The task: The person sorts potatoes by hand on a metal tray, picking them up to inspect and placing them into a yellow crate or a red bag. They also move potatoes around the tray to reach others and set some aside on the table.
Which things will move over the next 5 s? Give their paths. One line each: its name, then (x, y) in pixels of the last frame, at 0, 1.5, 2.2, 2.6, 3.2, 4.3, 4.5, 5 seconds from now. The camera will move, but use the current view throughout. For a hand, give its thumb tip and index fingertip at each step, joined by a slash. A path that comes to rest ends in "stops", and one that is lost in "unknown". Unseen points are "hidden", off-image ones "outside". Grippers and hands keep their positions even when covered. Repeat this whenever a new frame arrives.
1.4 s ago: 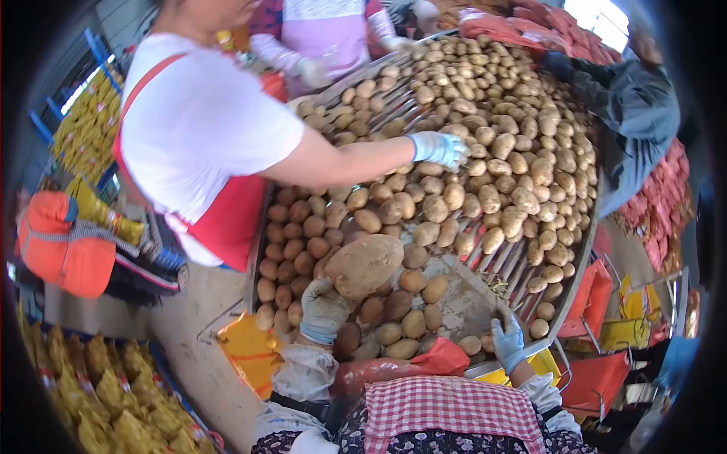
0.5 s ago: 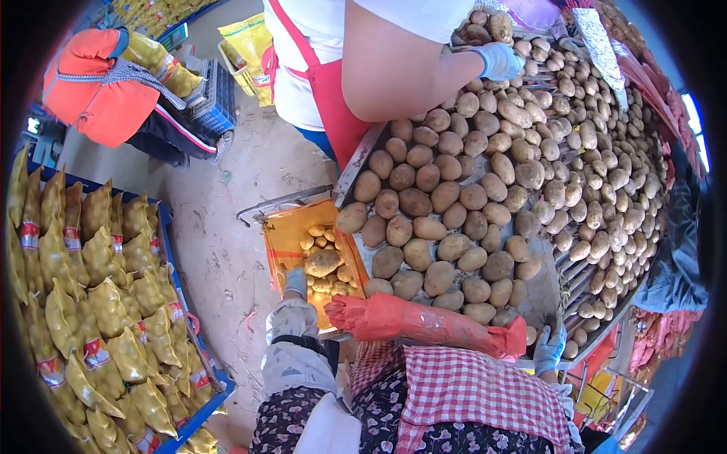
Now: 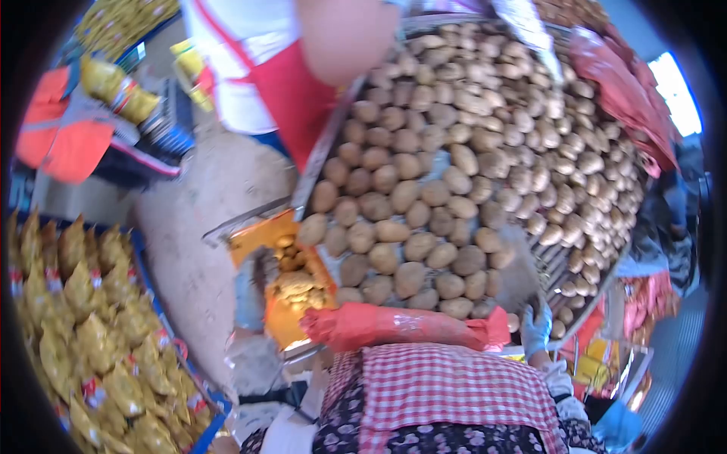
rolled red plastic bag: (403, 327) (403, 327) (403, 327) (403, 327) (403, 327) (403, 327) (403, 327) (429, 326)
smooth oval potato: hidden (463, 284) (523, 273) (547, 286) (545, 276) (549, 372) hidden hidden
left hand: (255, 254)/(267, 246) (458, 264)/(459, 239) (463, 304)/(480, 264) (452, 282)/(443, 247) (530, 269)/(534, 282) (452, 267)/(453, 235) (434, 314)/(435, 292) (454, 339)/(461, 314)
right hand: (529, 310)/(540, 292) (506, 273)/(479, 258) (542, 265)/(519, 257) (553, 304)/(558, 260) (539, 297)/(557, 268) (566, 373)/(574, 371) (559, 354)/(568, 345) (497, 347)/(494, 338)

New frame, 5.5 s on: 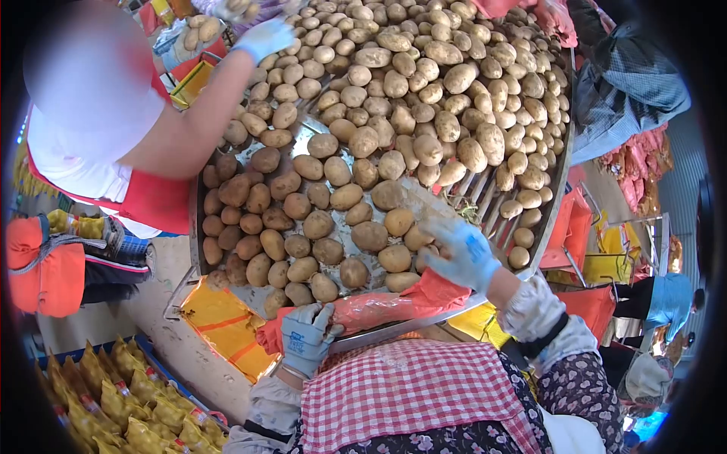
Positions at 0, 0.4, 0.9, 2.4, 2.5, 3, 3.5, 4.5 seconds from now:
left hand: (342, 328)/(330, 306) (330, 303)/(315, 274) (323, 272)/(314, 237) (335, 217)/(313, 212) (382, 237)/(368, 204) (294, 233)/(290, 221) (260, 256)/(241, 234) (326, 131)/(322, 116)
right hand: (424, 255)/(423, 228) (389, 248)/(381, 219) (439, 191)/(421, 193) (400, 221)/(386, 220) (391, 219)/(372, 215) (379, 218)/(385, 186) (384, 233)/(384, 201) (398, 157)/(384, 149)

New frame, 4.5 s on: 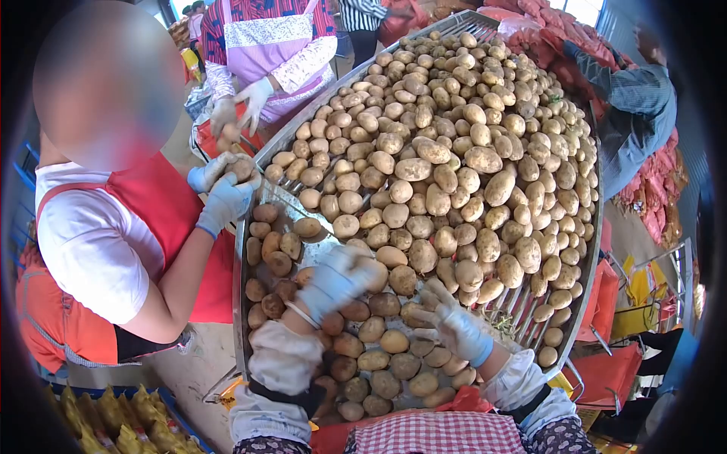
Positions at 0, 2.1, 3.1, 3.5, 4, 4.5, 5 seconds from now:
left hand: (374, 274)/(369, 255) (349, 373)/(323, 341) (342, 414)/(318, 387) (307, 406)/(286, 382) (314, 316)/(291, 310) (374, 347)/(354, 314) (384, 267)/(379, 243)
right hand: (444, 306)/(429, 286) (621, 316)/(613, 314) (417, 395)/(401, 361) (391, 376)/(383, 354) (381, 357)/(373, 343) (413, 317)/(402, 307) (406, 326)/(404, 314)

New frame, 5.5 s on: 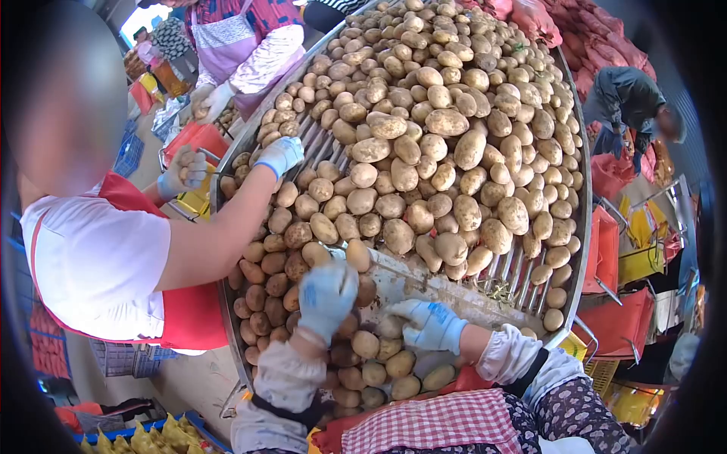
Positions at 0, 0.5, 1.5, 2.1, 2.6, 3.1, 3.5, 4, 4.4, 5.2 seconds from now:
pale oval potato: hidden hidden (423, 327) (463, 337) (562, 313) hidden hidden hidden hidden hidden
long dirt-speckled potato: (512, 215) (512, 215) (512, 215) (512, 215) (512, 215) (512, 215) (512, 213) (515, 250) (509, 287) (487, 360)
left hand: (353, 277)/(347, 271) (343, 212)/(322, 211) (341, 377)/(311, 351) (351, 352)/(334, 329) (381, 358)/(369, 325) (349, 360)/(328, 333) (451, 246)/(431, 203) (401, 304)/(391, 267) (357, 315)/(343, 288) (505, 372)/(499, 333)
right hand: (404, 330)/(389, 306) (426, 293)/(413, 289) (451, 284)/(409, 303) (489, 311)/(443, 310) (579, 302)/(564, 296) (497, 286)/(501, 269) (507, 232)/(528, 196) (539, 228)/(504, 233) (535, 265)/(504, 275) (518, 327)/(481, 327)

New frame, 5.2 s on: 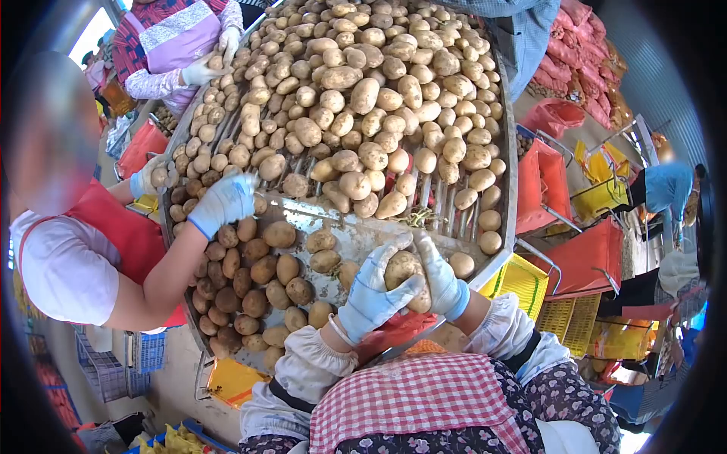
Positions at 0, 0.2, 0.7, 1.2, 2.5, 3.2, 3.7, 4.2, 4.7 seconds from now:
long dirt-speckled potato: (407, 280) (411, 289) (533, 275) hidden hidden hidden hidden hidden hidden
large tan potato: hidden hidden hidden (393, 269) (382, 281) hidden hidden hidden hidden
left hand: (420, 285)/(402, 242) (396, 266)/(394, 246) (307, 304)/(295, 274) (391, 289)/(365, 243) (349, 276)/(363, 261) (250, 451)/(242, 448) (257, 391)/(231, 382) (344, 318)/(324, 280) (300, 331)/(287, 306)
right hand: (420, 233)/(384, 242) (425, 239)/(386, 262) (542, 251)/(531, 256) (409, 270)/(402, 248) (396, 269)/(371, 269) (337, 301)/(329, 284) (325, 302)/(314, 286) (331, 310)/(335, 293) (395, 267)/(407, 256)

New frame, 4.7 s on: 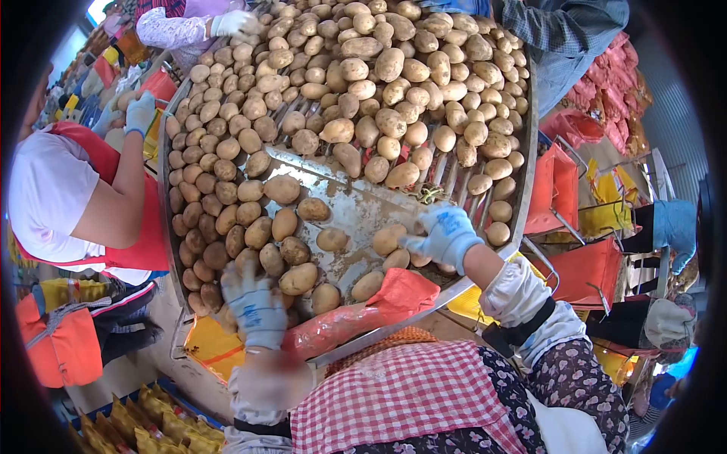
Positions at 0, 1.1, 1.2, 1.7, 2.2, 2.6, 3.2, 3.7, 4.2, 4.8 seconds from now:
rolled red plastic bag: (358, 318) (358, 318) (358, 318) (358, 318) (358, 318) (358, 318) (365, 317) (336, 332) (342, 319) (342, 319)
left hand: (288, 297)/(278, 268) (405, 288)/(378, 241) (406, 283)/(379, 235) (309, 284)/(300, 248) (319, 296)/(302, 263) (299, 324)/(281, 298) (306, 330)/(288, 306) (276, 327)/(255, 305) (290, 250)/(273, 218) (258, 214)/(239, 183)
right hand: (400, 241)/(414, 231) (398, 243)/(387, 242) (397, 229)/(385, 235) (438, 257)/(441, 230) (399, 234)/(409, 201) (351, 269)/(345, 240) (332, 295)/(343, 279) (313, 320)/(312, 307) (312, 235)/(311, 224) (294, 216)/(289, 184)

